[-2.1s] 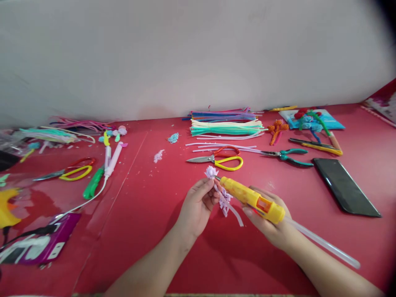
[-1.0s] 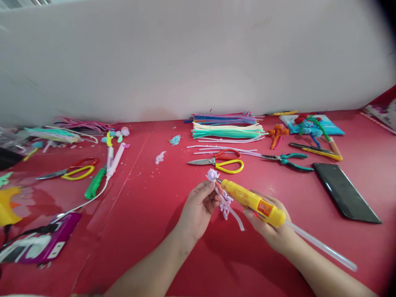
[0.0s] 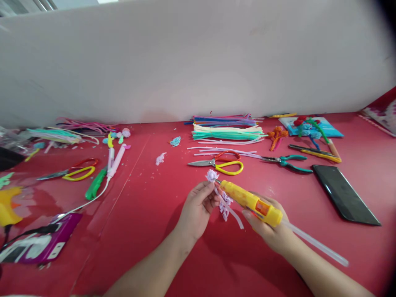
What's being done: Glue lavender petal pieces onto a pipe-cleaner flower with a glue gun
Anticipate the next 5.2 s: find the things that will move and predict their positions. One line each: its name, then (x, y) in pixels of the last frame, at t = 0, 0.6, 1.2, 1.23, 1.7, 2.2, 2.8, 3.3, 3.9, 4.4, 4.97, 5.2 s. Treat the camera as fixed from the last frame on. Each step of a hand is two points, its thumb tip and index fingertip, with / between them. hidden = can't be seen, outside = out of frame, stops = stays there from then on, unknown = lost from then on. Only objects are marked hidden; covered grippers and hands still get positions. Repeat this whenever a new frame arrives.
yellow hot glue gun: (252, 204) (254, 193) (248, 196) stops
lavender pipe-cleaner flower with stem: (212, 177) (201, 170) (202, 169) (202, 169) (205, 171) (220, 182) (223, 187) (222, 189) (226, 208) stops
left hand: (193, 183)/(194, 186) (182, 175)/(182, 178) (181, 175)/(183, 178) (181, 175)/(183, 178) (183, 178)/(187, 183) (198, 186)/(200, 193) (201, 191)/(203, 198) (198, 193)/(202, 195) (197, 205)/(208, 202) (197, 206)/(208, 202) (196, 205)/(204, 199) (197, 205)/(207, 200)
right hand: (221, 208)/(222, 211) (237, 199)/(232, 194) (196, 207)/(195, 212) (194, 205)/(192, 211) (201, 187)/(197, 190) (209, 185)/(212, 188) (207, 184)/(209, 186) (221, 187)/(221, 191) (216, 202)/(217, 209) stops

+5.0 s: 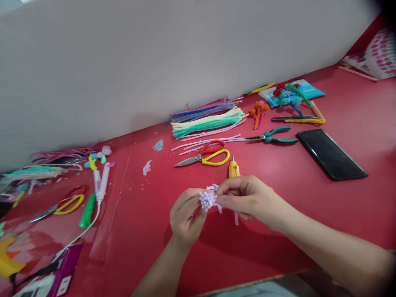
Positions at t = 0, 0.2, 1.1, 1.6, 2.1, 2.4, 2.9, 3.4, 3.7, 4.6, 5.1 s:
yellow hot glue gun: (235, 172) (235, 172) (233, 172) (230, 196) (228, 195) (226, 196) (224, 196) (220, 197) (218, 199) (226, 183) (227, 188)
lavender pipe-cleaner flower with stem: (208, 199) (209, 199) (193, 175) (192, 172) (193, 172) (193, 172) (192, 173) (192, 172) (192, 172) (186, 170) (187, 171)
left hand: (182, 204)/(188, 197) (184, 204)/(191, 198) (173, 184)/(177, 188) (173, 183)/(175, 190) (174, 184)/(177, 190) (175, 184)/(176, 190) (174, 184)/(175, 192) (174, 184)/(175, 192) (174, 184)/(175, 191) (167, 180)/(170, 184) (168, 181)/(172, 185)
right hand: (195, 198)/(198, 204) (195, 198)/(198, 204) (223, 185)/(217, 178) (204, 209)/(212, 208) (203, 208)/(216, 209) (202, 206)/(217, 209) (203, 206)/(217, 209) (203, 206)/(217, 208) (201, 207)/(215, 208) (218, 190)/(215, 187) (196, 205)/(197, 208)

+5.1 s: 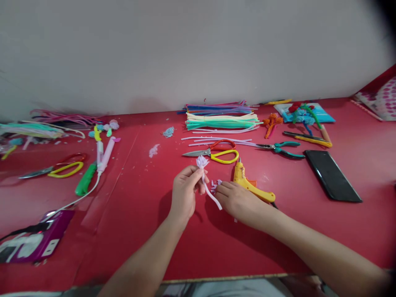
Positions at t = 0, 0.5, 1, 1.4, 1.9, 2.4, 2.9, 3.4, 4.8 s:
lavender pipe-cleaner flower with stem: (202, 163) (204, 165) (214, 172) (217, 173) (225, 181) (225, 181) (224, 180) (221, 190) (222, 192)
left hand: (181, 169)/(184, 174) (183, 170)/(186, 175) (194, 177)/(198, 182) (196, 178)/(199, 184) (203, 185)/(205, 192) (204, 186)/(206, 192) (201, 187)/(204, 189) (191, 194)/(198, 190) (192, 194)/(201, 191)
right hand: (199, 199)/(199, 202) (206, 190)/(196, 191) (213, 174)/(209, 172) (213, 176)/(206, 178) (211, 178)/(209, 179) (213, 180)/(209, 180) (219, 184)/(214, 181) (211, 191)/(210, 192) (212, 191)/(212, 192)

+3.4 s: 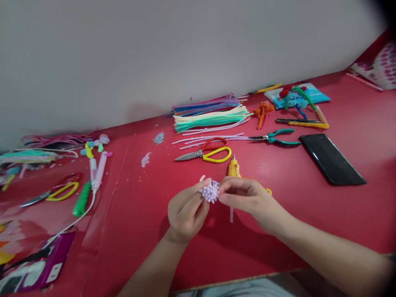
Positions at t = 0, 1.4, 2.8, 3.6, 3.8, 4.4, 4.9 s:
yellow hot glue gun: (235, 172) (235, 172) (233, 196) (228, 198) (228, 198) (226, 198) (224, 196)
lavender pipe-cleaner flower with stem: (210, 193) (211, 195) (194, 169) stops
left hand: (182, 200)/(189, 195) (183, 200)/(190, 197) (175, 179)/(176, 186) stops
right hand: (198, 197)/(198, 197) (198, 198)/(199, 198) (205, 205)/(212, 204) (203, 204)/(215, 205) (203, 204)/(215, 204) (202, 205)/(214, 204) (206, 199)/(216, 202)

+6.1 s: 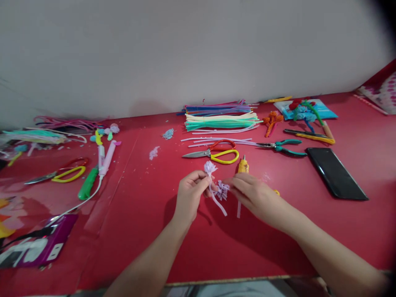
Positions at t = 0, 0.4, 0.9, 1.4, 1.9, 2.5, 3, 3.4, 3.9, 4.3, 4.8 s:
lavender pipe-cleaner flower with stem: (210, 169) (224, 181) (225, 182) (226, 182) (221, 189) (221, 196) (218, 182) (224, 183) stops
left hand: (190, 178)/(190, 182) (205, 186)/(203, 192) (207, 190)/(207, 194) (202, 191)/(206, 194) (192, 194)/(201, 191) (193, 197)/(201, 195) (198, 188)/(200, 191) (206, 189)/(204, 196) (206, 192)/(204, 197) stops
right hand: (213, 189)/(205, 190) (219, 181)/(214, 182) (214, 182)/(210, 183) (216, 185)/(214, 183) (209, 195)/(209, 195) (211, 197)/(213, 199) (217, 188)/(221, 193) (213, 185)/(208, 181) (215, 184)/(212, 186) (216, 184)/(212, 187) (217, 187)/(213, 188)

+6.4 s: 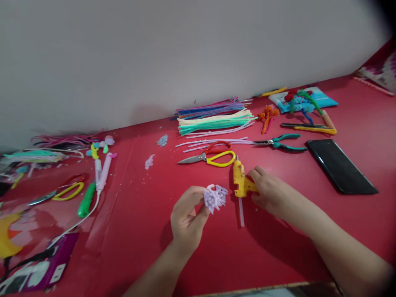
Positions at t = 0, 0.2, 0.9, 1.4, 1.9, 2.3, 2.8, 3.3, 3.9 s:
yellow hot glue gun: (243, 181) (243, 181) (220, 210) stops
lavender pipe-cleaner flower with stem: (212, 200) (201, 190) (198, 175) stops
left hand: (187, 202)/(191, 201) (182, 194)/(187, 196) (180, 186)/(183, 193) (180, 186)/(182, 194) (180, 187)/(183, 193) (180, 186)/(182, 192) stops
right hand: (235, 192)/(228, 183) (227, 190)/(229, 185) (218, 217)/(220, 217) (215, 219)/(223, 220) stops

